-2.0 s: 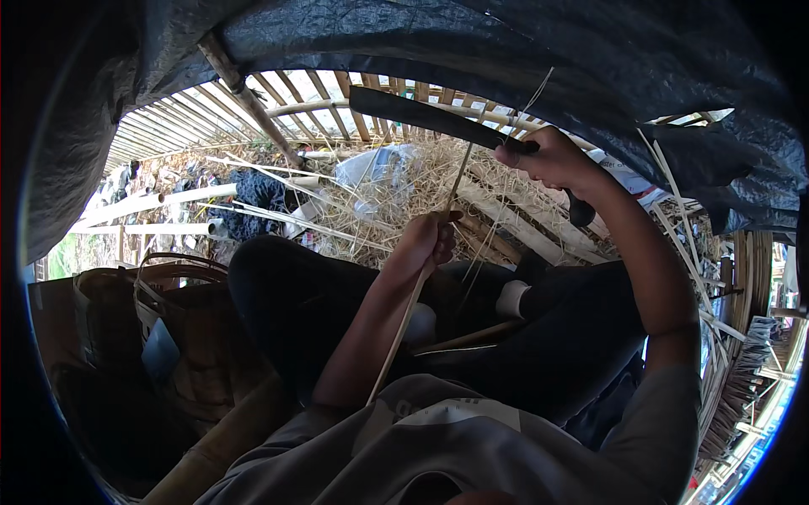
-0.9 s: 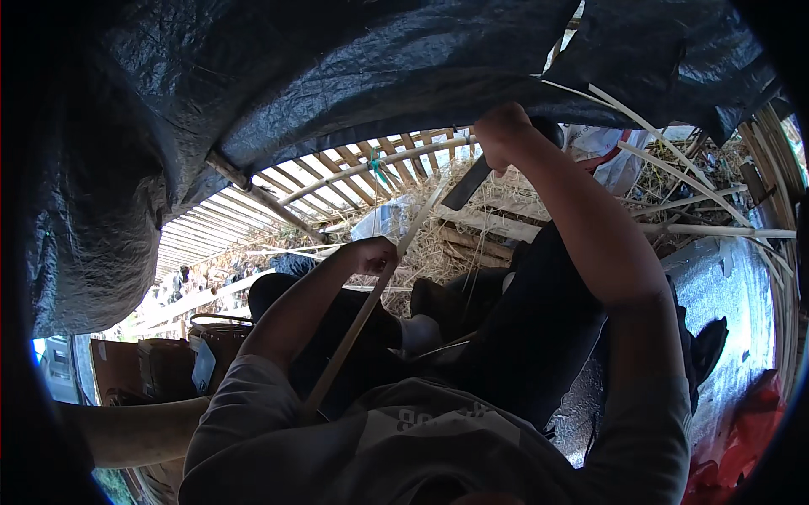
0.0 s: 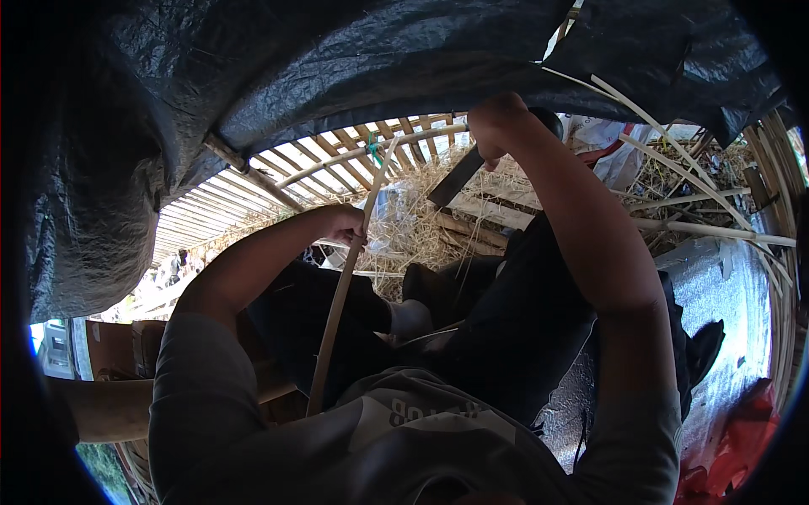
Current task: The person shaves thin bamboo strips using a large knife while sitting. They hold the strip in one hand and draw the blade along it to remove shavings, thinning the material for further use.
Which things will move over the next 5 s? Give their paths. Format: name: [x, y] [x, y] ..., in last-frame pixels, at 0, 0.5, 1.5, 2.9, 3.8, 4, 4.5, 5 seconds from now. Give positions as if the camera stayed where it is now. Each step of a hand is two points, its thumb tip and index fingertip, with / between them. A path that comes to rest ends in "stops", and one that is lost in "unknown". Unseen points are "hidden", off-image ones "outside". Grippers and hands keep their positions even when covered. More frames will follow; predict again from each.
large dark knife: [471, 163] [470, 166] [440, 170] [393, 181] [383, 178] [412, 117] [446, 117] [411, 180]
long thin bamboo strip: [349, 268] [337, 273] [411, 255] [371, 228] [364, 225] [377, 229] [386, 233] [390, 232]
left hand: [361, 235]/[366, 234] [356, 257]/[359, 249] [418, 229]/[421, 247] [366, 227]/[371, 252] [365, 223]/[367, 241] [374, 231]/[373, 251] [379, 233]/[382, 255] [383, 231]/[392, 255]
right hand: [496, 167]/[491, 141] [493, 172]/[492, 147] [478, 166]/[481, 148] [419, 175]/[444, 163] [405, 164]/[431, 148] [432, 125]/[465, 119] [460, 130]/[495, 132] [434, 175]/[468, 165]

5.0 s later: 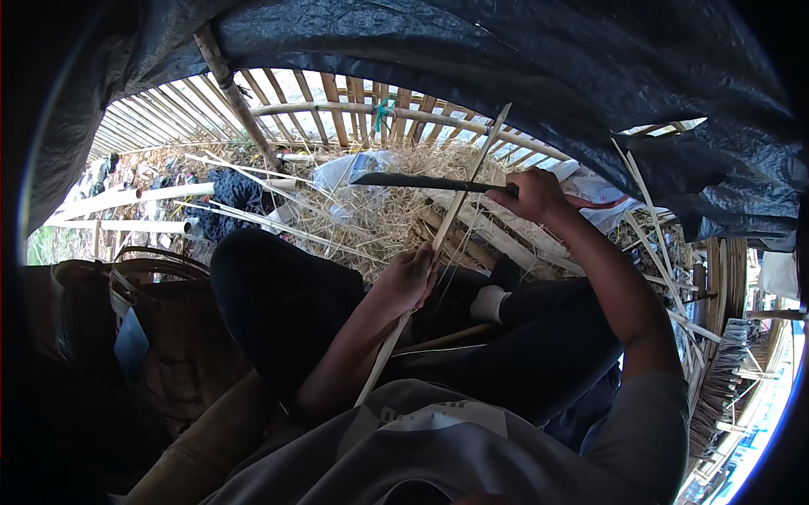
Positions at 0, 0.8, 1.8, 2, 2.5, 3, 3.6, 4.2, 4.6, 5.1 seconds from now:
large dark knife: [453, 184] [503, 146] [422, 208] [463, 144] [458, 167] [445, 196] [455, 168] [432, 210] [526, 135] [438, 190]
long thin bamboo strip: [435, 247] [449, 262] [432, 248] [428, 256] [434, 254] [429, 253] [430, 256] [436, 251] [435, 264] [426, 256]
left hand: [426, 243]/[431, 274] [438, 257]/[438, 287] [433, 249]/[433, 263] [430, 258]/[429, 275] [428, 263]/[426, 278] [426, 263]/[423, 277] [426, 258]/[425, 279] [432, 244]/[437, 274] [428, 257]/[430, 289] [420, 253]/[423, 283]
right hand: [488, 194]/[516, 195] [521, 172]/[545, 184] [462, 214]/[493, 207] [489, 169]/[518, 175] [497, 184]/[520, 182] [490, 203]/[515, 203] [490, 194]/[517, 198] [477, 215]/[503, 208] [531, 153]/[550, 158] [476, 206]/[506, 205]

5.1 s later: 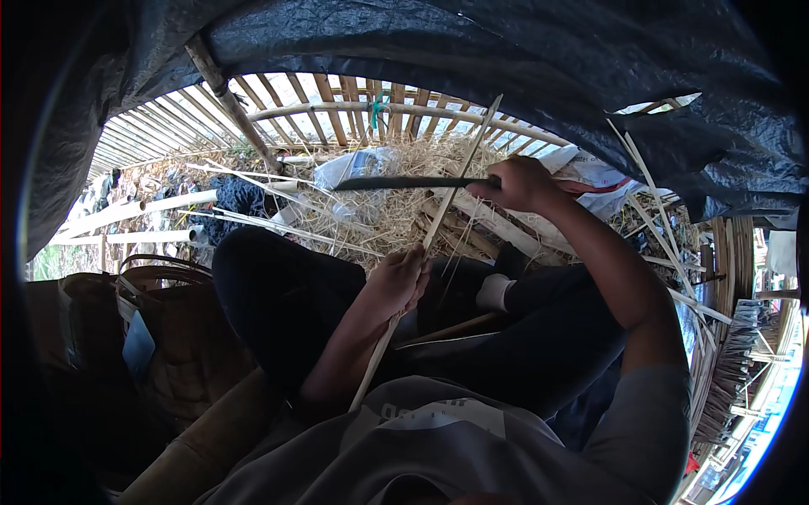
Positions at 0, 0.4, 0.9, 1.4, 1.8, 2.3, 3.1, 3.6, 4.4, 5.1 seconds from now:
large dark knife: [436, 182] [427, 203] [434, 201] [452, 173] [515, 129] [534, 120] [445, 177] [486, 140] [401, 201] [514, 116]
long thin bamboo strip: [426, 246] [426, 245] [432, 250] [424, 244] [441, 250] [445, 250] [426, 245] [444, 247] [418, 230] [440, 245]
left hand: [420, 243]/[424, 274] [416, 243]/[421, 273] [425, 247]/[429, 278] [419, 243]/[423, 272] [431, 247]/[434, 277] [434, 249]/[437, 280] [418, 248]/[424, 271] [435, 256]/[434, 275] [414, 232]/[416, 249] [427, 252]/[429, 274]
right hand: [474, 195]/[505, 193] [473, 204]/[500, 200] [482, 199]/[505, 192] [493, 184]/[517, 183] [528, 148]/[545, 153] [539, 137]/[559, 148] [484, 194]/[510, 205] [504, 166]/[530, 181] [450, 195]/[478, 184] [526, 150]/[542, 150]

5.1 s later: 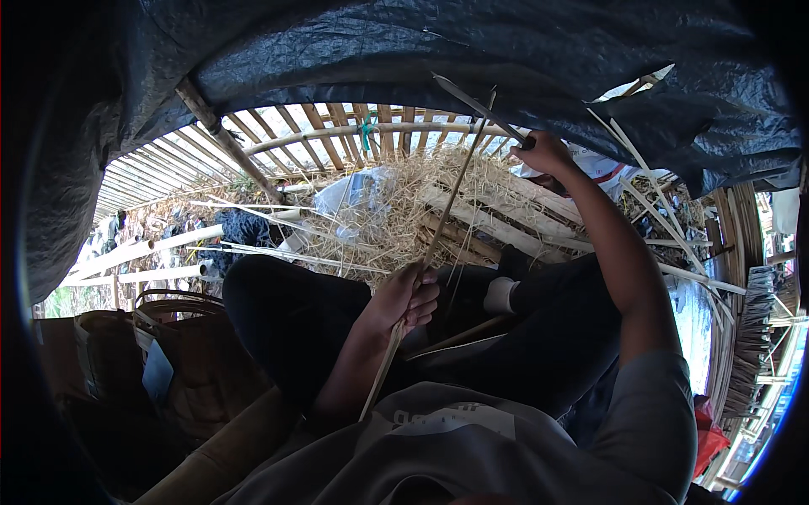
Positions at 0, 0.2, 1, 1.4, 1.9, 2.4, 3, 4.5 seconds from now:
large dark knife: [493, 119] [498, 117] [458, 159] [469, 137] [467, 155] [473, 147] [469, 141] [446, 161]
right hand: [510, 151]/[526, 148] [514, 137]/[529, 144] [477, 162]/[507, 183] [487, 138]/[509, 159] [496, 151]/[511, 168] [498, 143]/[511, 162] [491, 140]/[504, 161] [468, 160]/[484, 183]

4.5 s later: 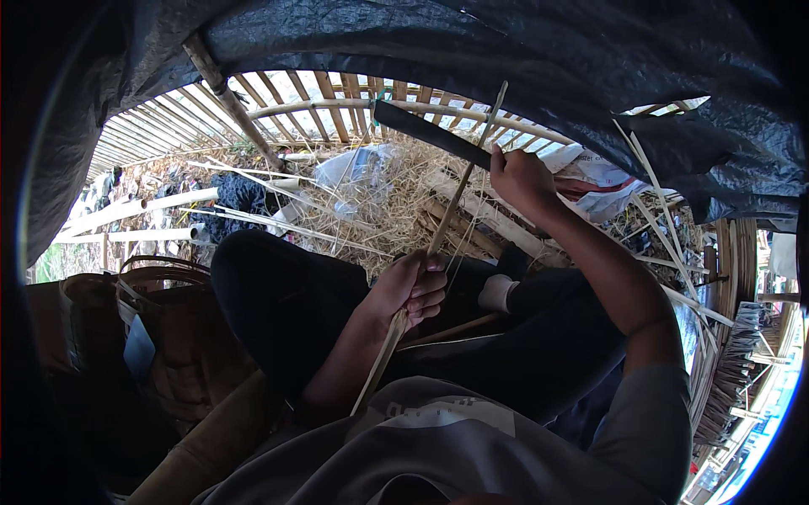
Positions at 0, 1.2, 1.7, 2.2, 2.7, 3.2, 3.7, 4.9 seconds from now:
large dark knife: [465, 150] [448, 156] [450, 150] [453, 152] [443, 158] [440, 166] [440, 164] [415, 202]
right hand: [489, 153]/[501, 179] [466, 172]/[490, 190] [466, 171]/[488, 192] [466, 174]/[488, 196] [462, 178]/[483, 199] [461, 180]/[482, 199] [461, 186]/[477, 206] [433, 217]/[468, 245]

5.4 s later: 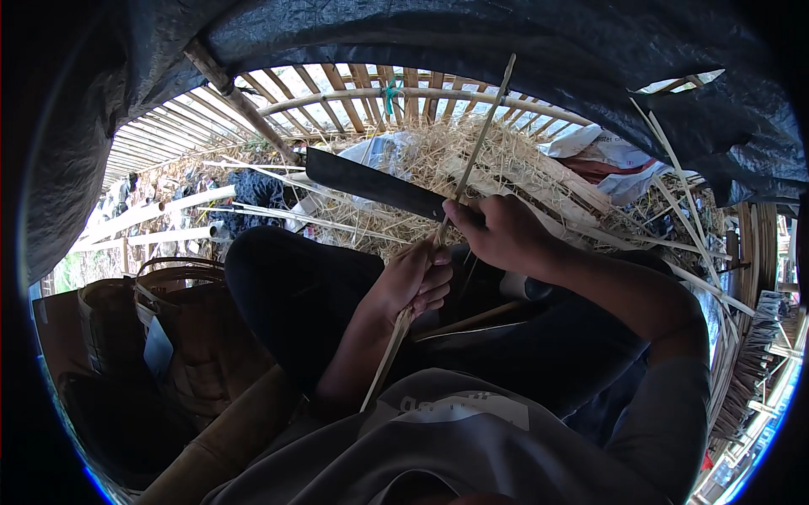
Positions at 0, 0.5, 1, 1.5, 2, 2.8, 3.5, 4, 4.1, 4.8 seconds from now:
large dark knife: [427, 203] [424, 204] [414, 214] [437, 194] [408, 237] [344, 296] [433, 111] [386, 151] [386, 153] [381, 172]
long thin bamboo strip: [440, 234] [440, 233] [442, 236] [456, 231] [435, 253] [378, 310] [410, 206] [408, 181] [409, 180] [410, 191]
left hand: [432, 240]/[438, 262] [433, 239]/[438, 259] [435, 240]/[443, 259] [428, 235]/[445, 270] [399, 299]/[410, 330] [353, 349]/[375, 380] [401, 189]/[418, 220] [379, 204]/[405, 235] [382, 207]/[406, 236] [385, 210]/[410, 241]
right hand: [450, 211]/[476, 229] [444, 211]/[472, 244] [433, 219]/[464, 250] [455, 206]/[492, 237] [430, 247]/[461, 256] [372, 306]/[422, 293] [452, 108]/[489, 149] [411, 174]/[465, 188] [416, 170]/[463, 179] [408, 188]/[460, 193]

